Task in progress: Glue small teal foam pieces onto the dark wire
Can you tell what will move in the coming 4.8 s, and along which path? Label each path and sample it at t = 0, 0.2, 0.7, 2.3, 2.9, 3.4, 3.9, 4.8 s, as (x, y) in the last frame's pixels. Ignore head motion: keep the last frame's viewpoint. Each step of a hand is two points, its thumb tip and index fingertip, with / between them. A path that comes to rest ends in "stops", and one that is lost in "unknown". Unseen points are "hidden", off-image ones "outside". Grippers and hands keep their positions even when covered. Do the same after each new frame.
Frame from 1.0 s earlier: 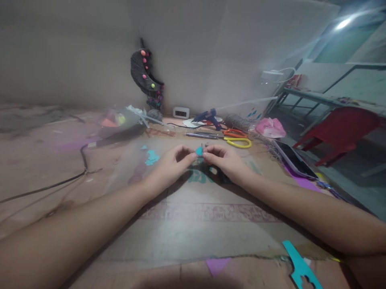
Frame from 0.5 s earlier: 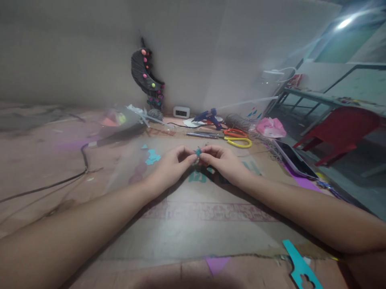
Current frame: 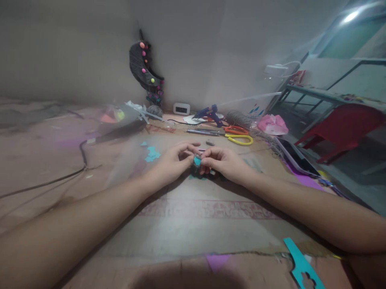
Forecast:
teal foam flower on dark wire: (197, 161) (198, 158) (201, 159) (211, 147) (205, 155) (220, 144) (205, 157) (203, 161)
left hand: (198, 156)/(198, 159) (196, 148)/(195, 151) (197, 148)/(194, 148) (202, 150)/(202, 153) (167, 140)/(162, 140) unknown
right hand: (198, 161)/(201, 164) (199, 158)/(202, 161) (202, 156)/(204, 161) (218, 140)/(218, 148) (208, 150)/(211, 157) (224, 136)/(223, 143) (207, 154)/(209, 158) (207, 157)/(207, 160)

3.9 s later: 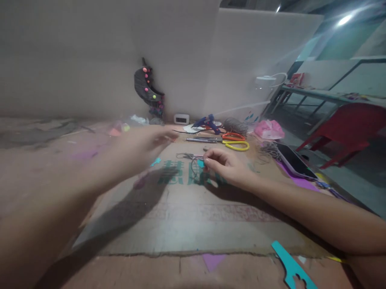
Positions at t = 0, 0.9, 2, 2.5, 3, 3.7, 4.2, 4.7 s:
left hand: (175, 143)/(185, 140) (193, 164)/(190, 176) (197, 169)/(198, 173) (198, 170)/(196, 173) (195, 168)/(189, 178) (196, 172)/(196, 177) stops
right hand: (203, 161)/(205, 164) (203, 164)/(204, 166) (201, 164)/(200, 167) (199, 166)/(201, 167) (198, 164)/(202, 166) (198, 166)/(196, 164) stops

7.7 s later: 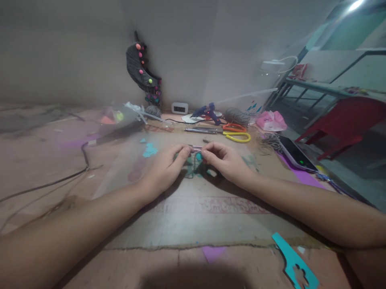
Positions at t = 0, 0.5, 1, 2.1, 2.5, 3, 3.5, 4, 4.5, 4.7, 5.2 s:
teal foam flower on dark wire: (198, 157) (201, 157) (215, 139) (208, 147) (209, 145) (212, 140) (219, 133) (204, 153) (199, 160) stops
left hand: (189, 148)/(193, 153) (181, 140)/(180, 155) (189, 149)/(186, 156) (201, 169)/(201, 173) (201, 168)/(201, 171) (196, 156)/(199, 165) (190, 151)/(190, 163) (195, 160)/(199, 156) (195, 159)/(197, 158) (196, 158)/(196, 161) (194, 153)/(195, 159)
right hand: (201, 152)/(202, 156) (202, 151)/(204, 156) (218, 132)/(219, 139) (210, 140)/(210, 148) (212, 139)/(211, 146) (216, 134)/(216, 141) (221, 126)/(222, 135) (207, 145)/(209, 152) (201, 154)/(206, 158) (200, 156)/(205, 160) (199, 158)/(202, 161)

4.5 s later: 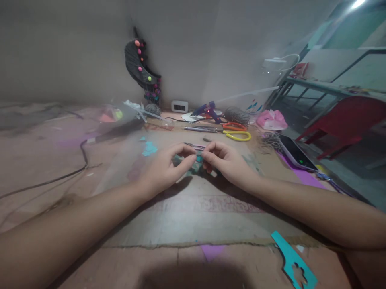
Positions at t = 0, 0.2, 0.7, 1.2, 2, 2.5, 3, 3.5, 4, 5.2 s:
left hand: (195, 157)/(196, 157) (196, 157)/(196, 160) (193, 151)/(195, 158) (194, 160)/(193, 162) (196, 154)/(195, 164) (196, 155)/(197, 163) (193, 153)/(193, 159) (198, 157)/(194, 165) (192, 151)/(190, 160) (193, 152)/(190, 162)
right hand: (201, 153)/(206, 157) (199, 154)/(204, 159) (198, 156)/(201, 159) (199, 158)/(201, 162) (199, 152)/(202, 158) (200, 149)/(204, 157) (203, 146)/(207, 155) (198, 153)/(204, 160) (208, 143)/(205, 148) (202, 152)/(199, 152)

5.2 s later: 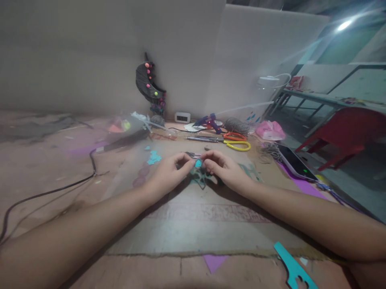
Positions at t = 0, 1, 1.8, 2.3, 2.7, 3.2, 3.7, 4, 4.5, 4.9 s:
teal foam flower on dark wire: (198, 164) (196, 162) (196, 163) (196, 162) (195, 162) (192, 157) stops
blue hot glue gun: (207, 120) (207, 120) (207, 120) (207, 120) (214, 109) (229, 147) (223, 162) stops
left hand: (196, 162)/(192, 170) (195, 160)/(193, 167) (194, 159)/(191, 166) (193, 158)/(190, 166) (192, 158)/(189, 165) (189, 154)/(187, 162) stops
right hand: (204, 162)/(201, 161) (200, 164)/(203, 173) (221, 137)/(220, 132) (206, 130)/(209, 128) (210, 118)/(213, 124) (226, 155)/(226, 160) (220, 168)/(224, 169) stops

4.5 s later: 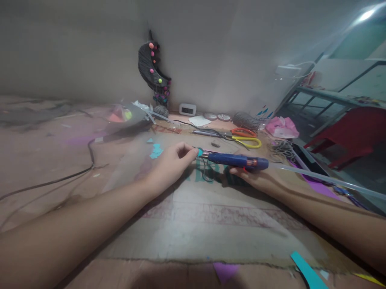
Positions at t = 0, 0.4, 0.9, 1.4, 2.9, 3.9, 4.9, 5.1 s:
blue hot glue gun: (236, 161) (237, 162) (237, 161) (237, 160) (238, 159) (257, 126) (213, 115) (215, 113)
right hand: (229, 168)/(233, 167) (228, 168)/(233, 168) (227, 168)/(232, 167) (229, 166)/(233, 167) (228, 163)/(234, 165) (247, 132)/(238, 145) (218, 119)/(221, 118) (223, 123)/(224, 116)

